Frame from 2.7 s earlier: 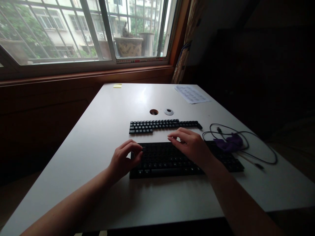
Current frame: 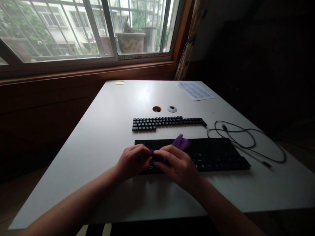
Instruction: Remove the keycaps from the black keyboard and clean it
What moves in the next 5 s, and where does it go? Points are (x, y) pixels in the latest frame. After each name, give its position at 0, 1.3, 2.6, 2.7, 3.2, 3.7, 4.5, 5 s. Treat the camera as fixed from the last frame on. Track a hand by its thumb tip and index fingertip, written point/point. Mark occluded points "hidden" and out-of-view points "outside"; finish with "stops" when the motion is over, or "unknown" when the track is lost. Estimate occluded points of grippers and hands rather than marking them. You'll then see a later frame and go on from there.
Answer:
right hand: (159, 163)/(154, 154) (160, 162)/(155, 155) (161, 162)/(156, 156) (161, 162)/(157, 156) (163, 164)/(159, 161) (162, 163)/(160, 158) (161, 164)/(157, 161) (165, 162)/(162, 156)

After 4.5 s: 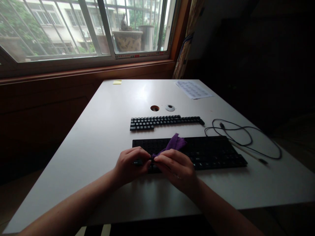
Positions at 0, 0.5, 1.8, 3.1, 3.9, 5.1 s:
black keycap: (153, 159) (152, 158) (151, 156) (153, 156) (153, 156) (149, 152)
left hand: (149, 160)/(150, 161) (149, 159)/(149, 158) (149, 158)/(149, 156) (151, 161)/(156, 156) (151, 161)/(151, 156) (148, 155)/(146, 151)
right hand: (159, 164)/(154, 160) (162, 161)/(159, 155) (161, 162)/(157, 156) (161, 163)/(157, 157) (161, 162)/(154, 157) (165, 160)/(159, 156)

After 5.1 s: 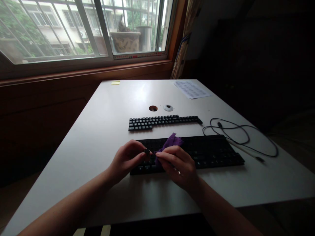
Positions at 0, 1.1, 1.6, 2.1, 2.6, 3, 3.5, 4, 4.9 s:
purple cleaning cloth: (170, 143) (171, 142) (171, 142) (171, 142) (171, 143) (171, 143) (172, 143) (171, 143) (256, 140)
left hand: (146, 155)/(144, 151) (149, 158)/(148, 155) (148, 157)/(148, 152) (150, 160)/(148, 156) (150, 159)/(149, 158) (149, 156)/(148, 154) (150, 158)/(150, 156) (147, 152)/(147, 151) (151, 157)/(149, 155)
right hand: (163, 160)/(157, 156) (160, 161)/(154, 156) (162, 159)/(157, 153) (158, 163)/(153, 155) (158, 163)/(153, 157) (162, 159)/(156, 157) (159, 162)/(152, 155) (162, 160)/(156, 154) (274, 127)/(288, 109)

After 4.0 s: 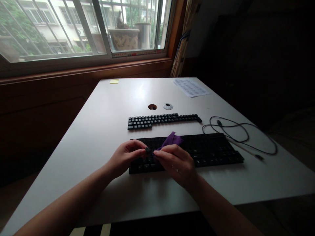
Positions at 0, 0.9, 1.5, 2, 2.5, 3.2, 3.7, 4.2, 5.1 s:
purple cleaning cloth: (170, 141) (257, 137) (246, 147) stops
black keycap: (148, 151) (150, 154) (149, 151) (148, 152) (157, 131) (156, 129) (155, 126) stops
left hand: (146, 150)/(147, 150) (150, 155)/(148, 153) (149, 153)/(147, 150) (149, 153)/(146, 151) (140, 139)/(141, 141) stops
right hand: (161, 158)/(155, 153) (274, 124)/(289, 106) (162, 158)/(155, 149) (154, 157)/(148, 152) (159, 131)/(157, 130) (160, 130)/(158, 128) (159, 130)/(155, 126) stops

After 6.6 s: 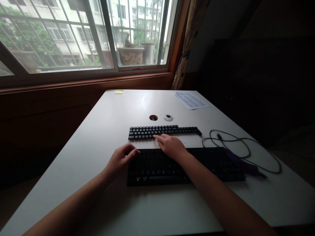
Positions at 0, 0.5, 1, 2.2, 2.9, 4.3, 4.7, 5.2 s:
wire keycap puller: hidden hidden hidden (157, 156) (177, 162) (167, 159) (162, 161) (159, 162)
black keycap: hidden hidden hidden hidden hidden (156, 164) (150, 166) (149, 168)
left hand: (138, 150)/(138, 154) (137, 150)/(138, 154) (137, 151)/(137, 153) (148, 163)/(147, 165) (145, 162)/(146, 164) (148, 168)/(150, 162) (147, 170)/(148, 163) (146, 169)/(147, 166)
right hand: (158, 141)/(154, 136) (159, 141)/(154, 135) (164, 135)/(160, 133) (166, 138)/(157, 146) (176, 157)/(178, 164) (176, 150)/(172, 153) (169, 154)/(164, 155) (167, 156)/(162, 156)

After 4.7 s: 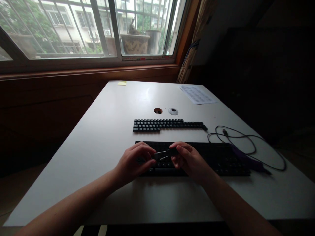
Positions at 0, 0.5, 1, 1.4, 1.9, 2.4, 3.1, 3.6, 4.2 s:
purple cleaning cloth: (249, 161) (249, 161) (249, 161) (249, 161) (249, 161) (249, 161) (240, 150) (241, 153) (201, 150)
wire keycap puller: (169, 153) (167, 155) (168, 155) (168, 155) (168, 149) (173, 154) (175, 156) stops
black keycap: (157, 157) (156, 159) (154, 159) (152, 156) (149, 147) (151, 153) hidden hidden hidden
left hand: (154, 161)/(155, 155) (153, 160)/(155, 157) (151, 160)/(151, 160) (150, 158)/(149, 157) (148, 151)/(146, 151) (149, 154)/(149, 155) (150, 157)/(151, 157) stops
right hand: (177, 146)/(171, 148) (174, 149)/(168, 149) (176, 147)/(171, 148) (176, 152)/(171, 149) (178, 157)/(171, 149) (185, 168)/(176, 157) (233, 146)/(232, 144) (236, 154)/(238, 154) (210, 151)/(209, 150)

